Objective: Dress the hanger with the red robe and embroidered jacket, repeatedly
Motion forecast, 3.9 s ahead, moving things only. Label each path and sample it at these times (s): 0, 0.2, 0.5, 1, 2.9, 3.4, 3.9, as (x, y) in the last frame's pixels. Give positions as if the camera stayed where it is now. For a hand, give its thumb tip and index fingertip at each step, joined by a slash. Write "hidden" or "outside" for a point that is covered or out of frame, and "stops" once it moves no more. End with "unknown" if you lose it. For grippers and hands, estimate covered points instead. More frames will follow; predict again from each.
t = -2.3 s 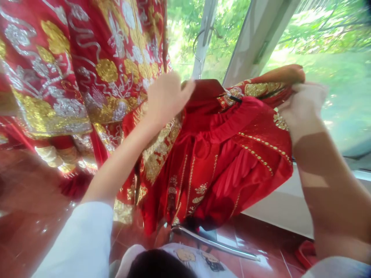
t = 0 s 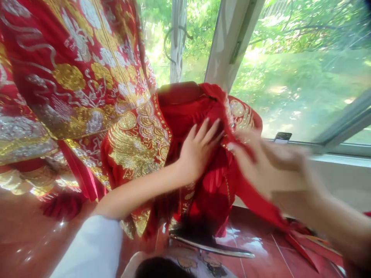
red jacket with gold phoenix embroidery: (168, 151) (186, 159) (184, 156) (182, 157) (175, 148) (189, 155) (192, 149)
red pleated drawstring skirt (robe): (206, 178) (176, 193) (176, 193) (176, 193) (176, 193) hidden hidden
left hand: (212, 144)/(219, 135) (181, 127)/(177, 132) (160, 93)/(151, 108) unknown

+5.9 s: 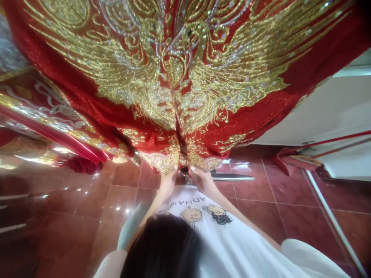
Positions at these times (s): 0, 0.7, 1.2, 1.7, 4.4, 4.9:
red jacket with gold phoenix embroidery: (183, 77) (181, 87) (183, 86) (181, 83) (188, 79) (186, 82)

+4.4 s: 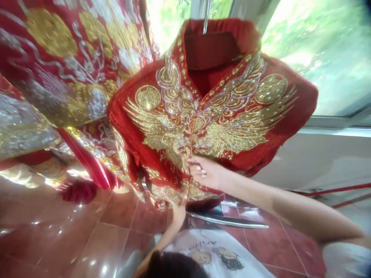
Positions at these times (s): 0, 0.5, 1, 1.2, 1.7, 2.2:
red jacket with gold phoenix embroidery: (200, 127) (199, 129) (198, 131) (196, 130) (201, 136) (201, 132)
right hand: (188, 161)/(193, 161) (259, 104)/(249, 112) (294, 80)/(276, 94) (289, 76)/(261, 90) (254, 96)/(251, 82) (205, 108)/(205, 111)

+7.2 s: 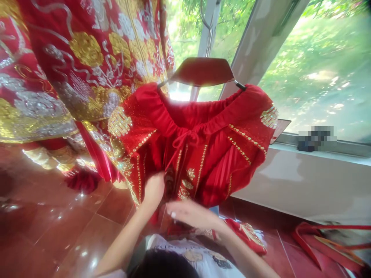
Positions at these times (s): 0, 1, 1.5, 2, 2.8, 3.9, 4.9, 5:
red pleated drawstring skirt (robe): (194, 154) (192, 158) (194, 155) (201, 157) (199, 158) (200, 153) (205, 156) (205, 155)
left hand: (162, 177)/(164, 178) (188, 229)/(186, 234) (185, 242)/(184, 247) (198, 158)/(197, 153) (191, 139)/(194, 141) (193, 138)/(195, 144) (197, 174)/(192, 173) (198, 174)/(191, 175)
right hand: (174, 214)/(170, 215) (195, 145)/(192, 151) (198, 142)/(194, 141) (198, 139)/(195, 141) (202, 144)/(203, 148) (193, 157)/(199, 171) (211, 165)/(210, 168) (215, 173)/(215, 175)

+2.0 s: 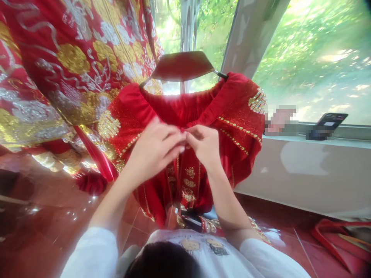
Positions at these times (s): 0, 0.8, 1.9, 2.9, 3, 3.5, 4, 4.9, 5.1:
red pleated drawstring skirt (robe): (187, 151) (186, 152) (187, 147) (187, 149) (187, 148) (189, 143) stops
left hand: (182, 151)/(183, 147) (176, 134)/(181, 136) (178, 133)/(183, 138) (180, 166)/(175, 166) (180, 167)/(174, 168) (186, 158)/(184, 162) (184, 152)/(189, 152) (183, 159)/(184, 160) (180, 154)/(179, 149)
right hand: (184, 134)/(182, 136) (188, 139)/(190, 142) (181, 152)/(187, 164) (193, 157)/(192, 160) (195, 164)/(196, 166) (193, 150)/(193, 150) (195, 149)/(192, 154) (200, 151)/(197, 153) (206, 149)/(204, 154)

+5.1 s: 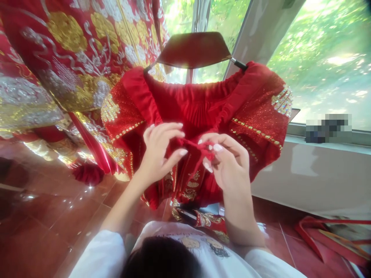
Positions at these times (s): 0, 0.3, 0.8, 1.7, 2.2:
red pleated drawstring skirt (robe): (194, 139) (193, 137) (194, 135) (194, 144) (187, 144)
left hand: (185, 148)/(183, 142) (186, 146)/(179, 152) (189, 161)/(174, 161) (178, 137)/(173, 136) (155, 149)/(163, 151)
right hand: (212, 144)/(209, 149) (215, 154)/(218, 168) (276, 174)/(234, 177) (181, 138)/(180, 144) (182, 172)/(186, 181)

